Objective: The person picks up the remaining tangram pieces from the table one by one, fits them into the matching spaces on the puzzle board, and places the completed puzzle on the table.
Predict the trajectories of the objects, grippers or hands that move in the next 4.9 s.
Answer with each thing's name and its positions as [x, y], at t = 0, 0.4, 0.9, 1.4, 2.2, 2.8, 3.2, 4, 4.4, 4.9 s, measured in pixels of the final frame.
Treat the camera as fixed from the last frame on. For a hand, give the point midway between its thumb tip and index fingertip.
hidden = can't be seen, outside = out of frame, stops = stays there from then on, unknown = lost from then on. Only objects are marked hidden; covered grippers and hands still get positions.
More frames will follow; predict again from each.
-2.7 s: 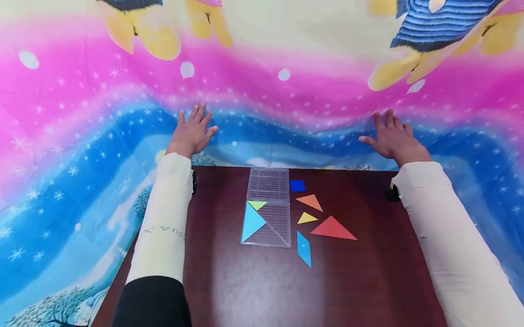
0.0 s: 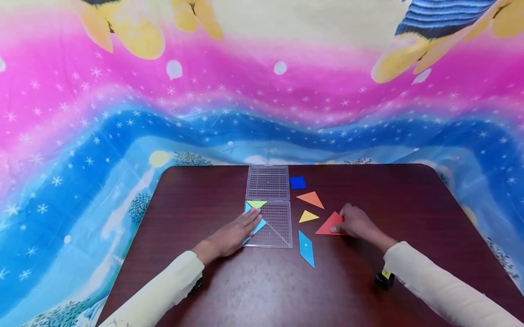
large red triangle tangram piece: [335, 226] [338, 225] [336, 221] [329, 215] [321, 212] [313, 210] [307, 211] [300, 209] [298, 210] [291, 212]
right hand: [341, 225] [342, 221] [343, 216] [335, 208] [327, 205] [319, 204] [313, 204] [306, 202] [303, 203] [297, 205]

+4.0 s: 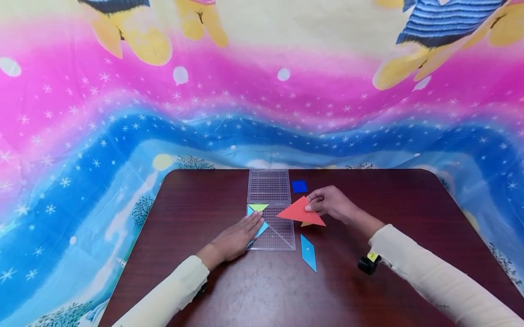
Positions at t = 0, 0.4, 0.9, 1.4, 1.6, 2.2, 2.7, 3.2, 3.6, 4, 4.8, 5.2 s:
large red triangle tangram piece: [302, 213] [300, 213] [294, 215] [286, 218] [283, 220] [277, 229] [273, 236] [270, 240] stops
right hand: [308, 206] [306, 207] [299, 208] [291, 210] [289, 212] [281, 222] [277, 229] [273, 234] stops

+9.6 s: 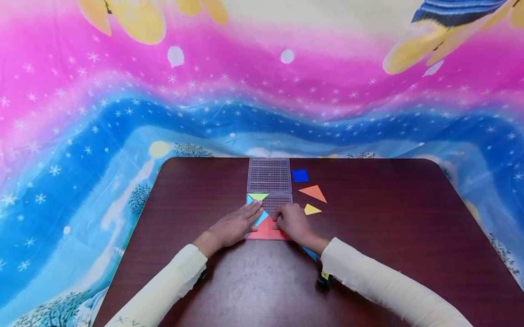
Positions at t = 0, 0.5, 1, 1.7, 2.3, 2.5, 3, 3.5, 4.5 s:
light blue parallelogram tangram piece: [311, 253] [311, 253] [311, 253] [310, 239] [310, 234] [305, 227] [294, 216] [288, 208] [288, 218]
left hand: [263, 220] [264, 229] stops
right hand: [275, 223] [276, 224] [294, 229] [309, 242] [309, 229] [306, 222] [297, 209] [291, 202] [289, 211]

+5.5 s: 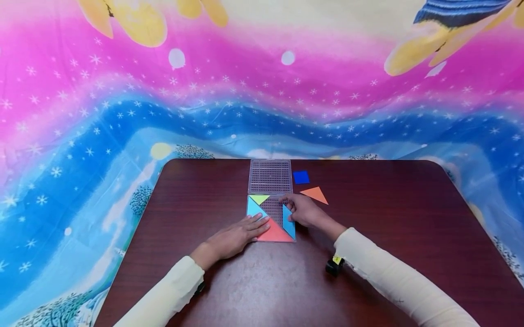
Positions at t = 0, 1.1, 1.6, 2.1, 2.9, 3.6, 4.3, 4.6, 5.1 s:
right hand: [288, 213] [285, 212] [285, 213] [286, 213] [284, 213] [289, 204] [313, 196] [319, 190] [304, 175]

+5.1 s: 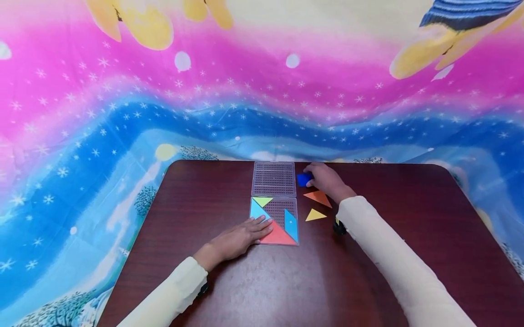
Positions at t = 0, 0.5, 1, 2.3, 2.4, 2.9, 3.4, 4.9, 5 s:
dark blue square tangram piece: [305, 180] [303, 179] [307, 178] [296, 186] [293, 188] [285, 198] [279, 204] [273, 207] [273, 207]
right hand: [308, 178] [303, 179] [307, 177] [300, 180] [298, 182] [290, 193] [284, 197] [277, 200] [276, 200]

